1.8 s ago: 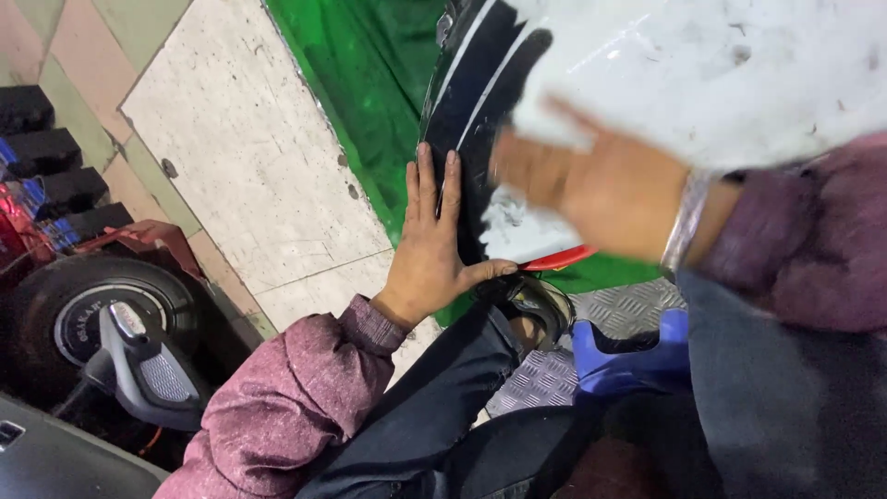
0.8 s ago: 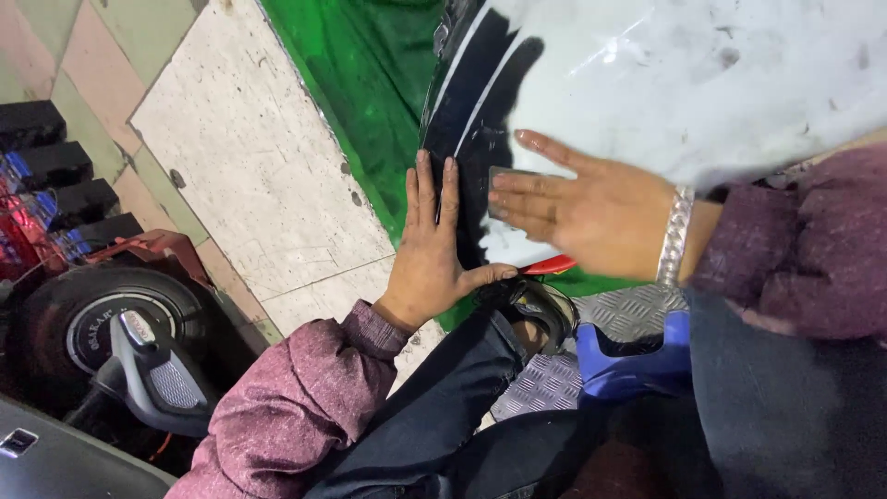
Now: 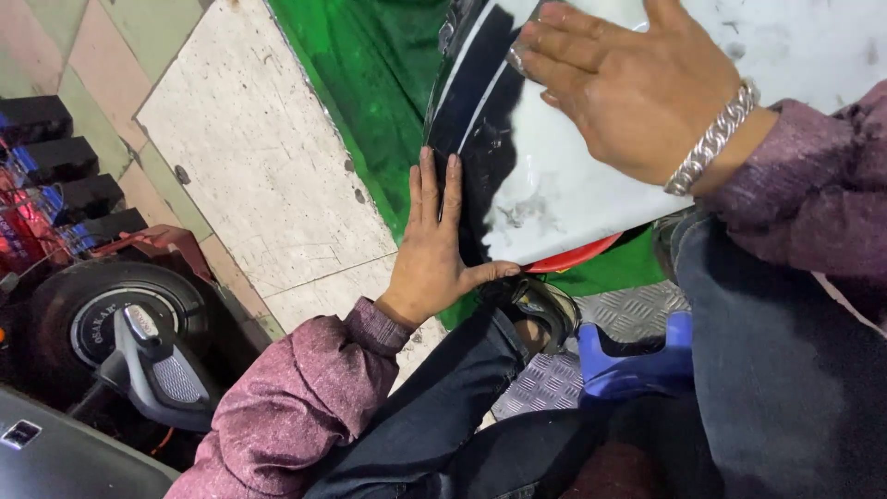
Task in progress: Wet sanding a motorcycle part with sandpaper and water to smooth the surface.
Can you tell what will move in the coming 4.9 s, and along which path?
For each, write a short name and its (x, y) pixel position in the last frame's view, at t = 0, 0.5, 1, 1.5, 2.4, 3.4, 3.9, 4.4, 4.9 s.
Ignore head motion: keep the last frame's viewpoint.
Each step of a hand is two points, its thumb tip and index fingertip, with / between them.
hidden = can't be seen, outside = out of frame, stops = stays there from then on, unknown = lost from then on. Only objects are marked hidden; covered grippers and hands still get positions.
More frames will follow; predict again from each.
small piece of sandpaper: (521, 50) (512, 123) (562, 63) (562, 52) (538, 146) (545, 54) (521, 201) (545, 39) (523, 154)
left hand: (519, 272)/(451, 160) (518, 264)/(466, 149) (542, 202)/(501, 106) (531, 240)/(471, 126) (535, 244)/(478, 120) stops
right hand: (580, 108)/(510, 71) (538, 150)/(514, 131) (587, 89)/(555, 71) (582, 89)/(554, 66) (580, 162)/(545, 143) (569, 107)/(539, 83) (548, 208)/(523, 196) (575, 87)/(551, 66) (559, 163)/(530, 149)

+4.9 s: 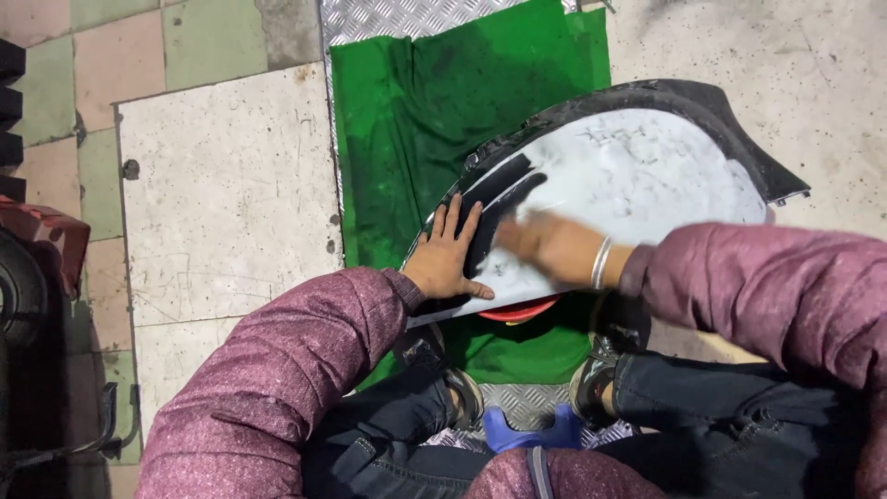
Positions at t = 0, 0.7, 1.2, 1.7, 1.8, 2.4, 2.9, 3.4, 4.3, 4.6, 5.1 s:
small piece of sandpaper: (500, 234) (502, 230) (503, 224) (527, 182) (497, 244) (527, 185) (495, 243) (531, 176) (496, 241) (494, 240) (500, 215)
right hand: (522, 246)/(505, 233) (521, 247)/(509, 239) (523, 244)/(515, 246) (531, 211)/(520, 198) (522, 242)/(511, 238) (535, 215)/(523, 200) (516, 251)/(504, 239) (537, 201)/(526, 188) (516, 248)/(502, 235) (518, 248)/(502, 238) (521, 234)/(506, 222)

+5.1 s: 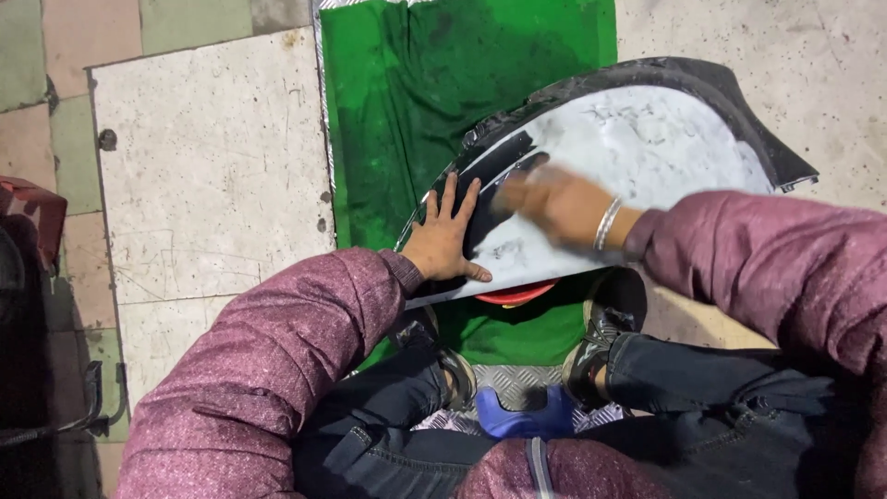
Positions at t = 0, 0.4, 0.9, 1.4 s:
small piece of sandpaper: (502, 195) (522, 165) (491, 232) (522, 170)
right hand: (523, 216)/(507, 203) (532, 193)/(518, 173) (513, 237)/(499, 228) (533, 197)/(520, 181)

